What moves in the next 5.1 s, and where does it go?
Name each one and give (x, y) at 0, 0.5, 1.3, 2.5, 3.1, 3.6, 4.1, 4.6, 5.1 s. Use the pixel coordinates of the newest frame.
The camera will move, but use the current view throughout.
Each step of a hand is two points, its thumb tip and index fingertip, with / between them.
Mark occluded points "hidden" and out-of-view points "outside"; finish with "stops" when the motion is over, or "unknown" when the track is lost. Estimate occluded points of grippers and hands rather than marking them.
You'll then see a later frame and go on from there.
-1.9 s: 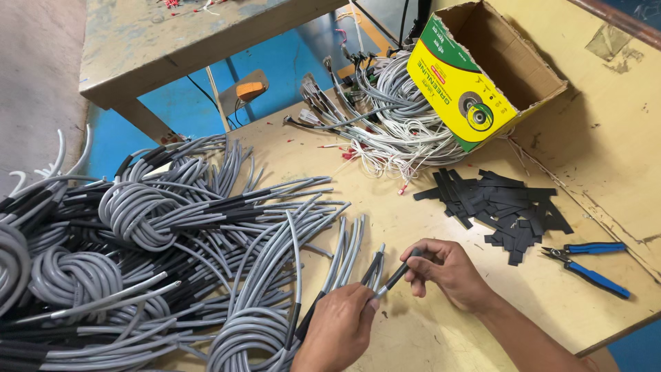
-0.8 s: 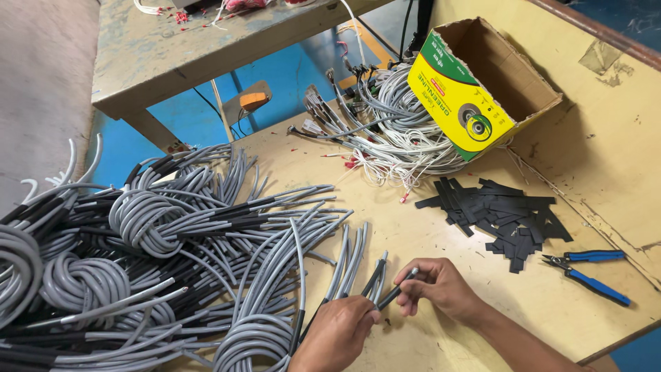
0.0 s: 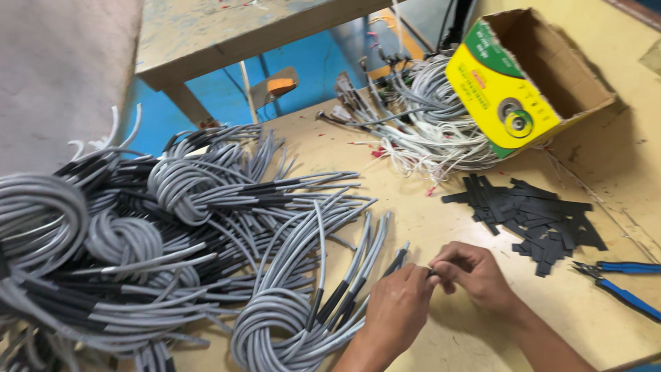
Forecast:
black heat-shrink sleeve: (429, 274) (381, 305) hidden hidden hidden hidden hidden hidden hidden
black heat-shrink sleeve: hidden hidden (491, 223) (440, 265) (432, 268) stops
left hand: (438, 281)/(427, 283) (386, 311)/(374, 316) (384, 312)/(386, 289) (416, 275)/(415, 275) (410, 277)/(406, 275) (416, 281)/(409, 272) (415, 283)/(408, 271) (412, 278)/(410, 275) (417, 282)/(408, 274)
right hand: (440, 266)/(436, 270) (446, 257)/(441, 262) (490, 232)/(493, 219) (430, 275)/(431, 272) (427, 283)/(421, 274) (423, 278)/(421, 271) (424, 276)/(423, 270) (429, 270)/(425, 273) (427, 276)/(422, 271)

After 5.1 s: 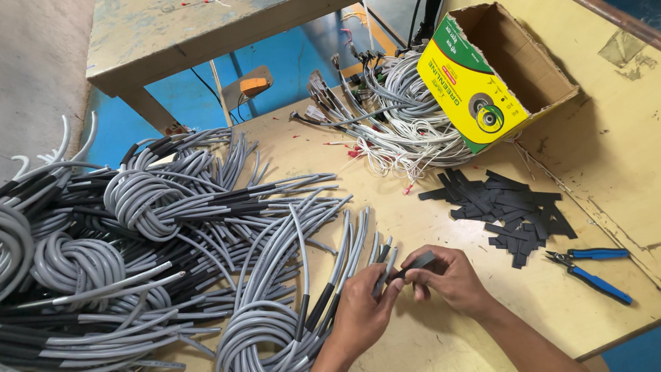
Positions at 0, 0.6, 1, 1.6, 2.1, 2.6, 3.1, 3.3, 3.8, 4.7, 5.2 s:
black heat-shrink sleeve: (415, 265) (405, 276) (399, 275) (396, 274) (424, 271) (422, 272) (423, 270) (423, 270) (423, 270) (426, 279) (422, 279)
left hand: (400, 282)/(391, 274) (389, 274)/(387, 266) (398, 283)/(390, 270) (401, 283)/(392, 267) (395, 283)/(391, 266) (398, 287)/(400, 269) (399, 286)/(402, 269) (400, 287)/(401, 269) (400, 286)/(401, 268) (398, 291)/(401, 274) (397, 284)/(396, 273)
right hand: (410, 274)/(405, 269) (402, 289)/(396, 266) (396, 284)/(390, 266) (397, 287)/(388, 269) (407, 275)/(407, 275) (406, 279)/(406, 282) (410, 277)/(407, 282) (411, 278)/(408, 282) (410, 278)/(407, 282) (413, 286)/(412, 280) (410, 288)/(402, 272)

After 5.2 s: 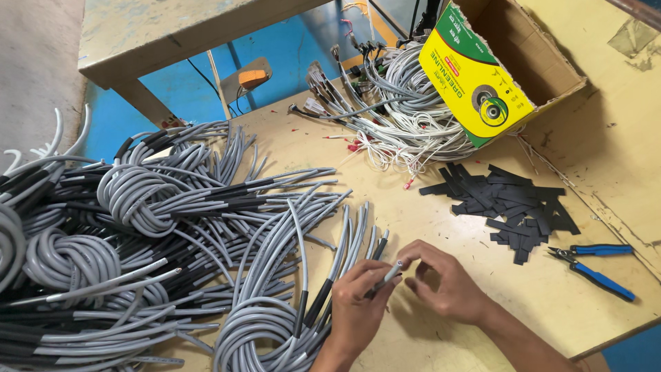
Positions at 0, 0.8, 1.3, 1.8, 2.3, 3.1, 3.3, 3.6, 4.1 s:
black heat-shrink sleeve: (422, 275) (402, 277) (404, 276) (412, 264) (415, 262) (433, 243) (434, 244) (435, 243) (423, 256)
right hand: (410, 284)/(402, 268) (395, 290)/(389, 276) (397, 285)/(395, 281) (407, 267)/(407, 266) (414, 272)/(403, 260) (430, 246)/(423, 247) (433, 245)/(426, 245) (428, 248)/(423, 250) (414, 270)/(409, 265)

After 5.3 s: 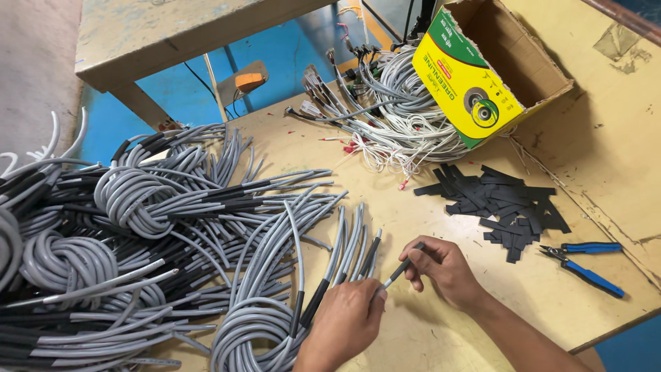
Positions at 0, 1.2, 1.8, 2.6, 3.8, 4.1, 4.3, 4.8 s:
black heat-shrink sleeve: (406, 263) (388, 277) (399, 273) (352, 331) hidden hidden hidden hidden
black heat-shrink sleeve: hidden hidden hidden hidden (468, 220) (410, 251) (408, 254) (418, 251)
left hand: (383, 294)/(375, 302) (372, 310)/(375, 285) (403, 282)/(392, 286) (351, 337)/(338, 328) (370, 308)/(375, 290) (398, 271)/(389, 261) (396, 270)/(387, 279) (399, 281)/(393, 271)
right hand: (413, 253)/(405, 261) (401, 272)/(390, 269) (417, 253)/(411, 256) (417, 255)/(412, 260) (450, 216)/(453, 213) (422, 242)/(421, 240) (421, 243)/(418, 241) (415, 259)/(409, 254)

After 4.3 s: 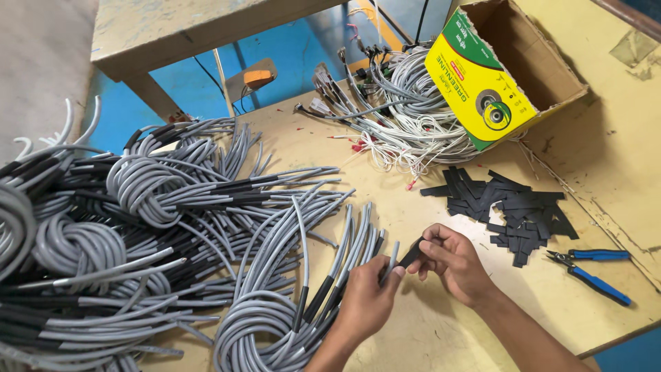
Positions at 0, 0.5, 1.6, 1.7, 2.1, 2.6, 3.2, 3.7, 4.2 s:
left hand: (400, 270)/(390, 278) (403, 280)/(396, 271) (402, 273)/(395, 261) (397, 269)/(390, 256) (398, 273)/(393, 269) (390, 268)/(393, 273) (398, 272)/(393, 263) stops
right hand: (425, 245)/(422, 242) (419, 260)/(413, 254) (416, 261)/(408, 261) (418, 260)/(409, 266) (417, 264)/(419, 271) (415, 268)/(414, 265) (411, 270)/(403, 259) stops

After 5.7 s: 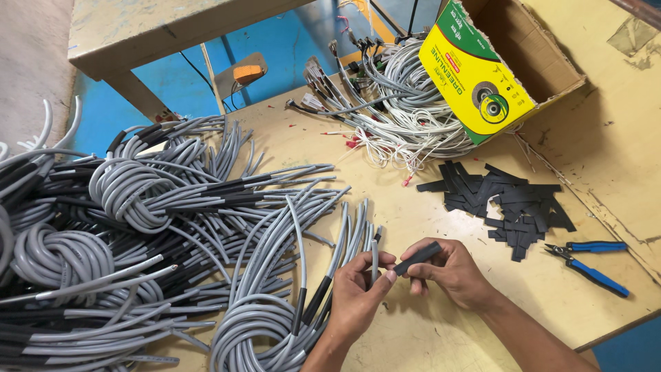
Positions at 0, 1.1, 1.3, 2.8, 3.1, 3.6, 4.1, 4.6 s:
black heat-shrink sleeve: (417, 258) (421, 265) (422, 268) (398, 271) stops

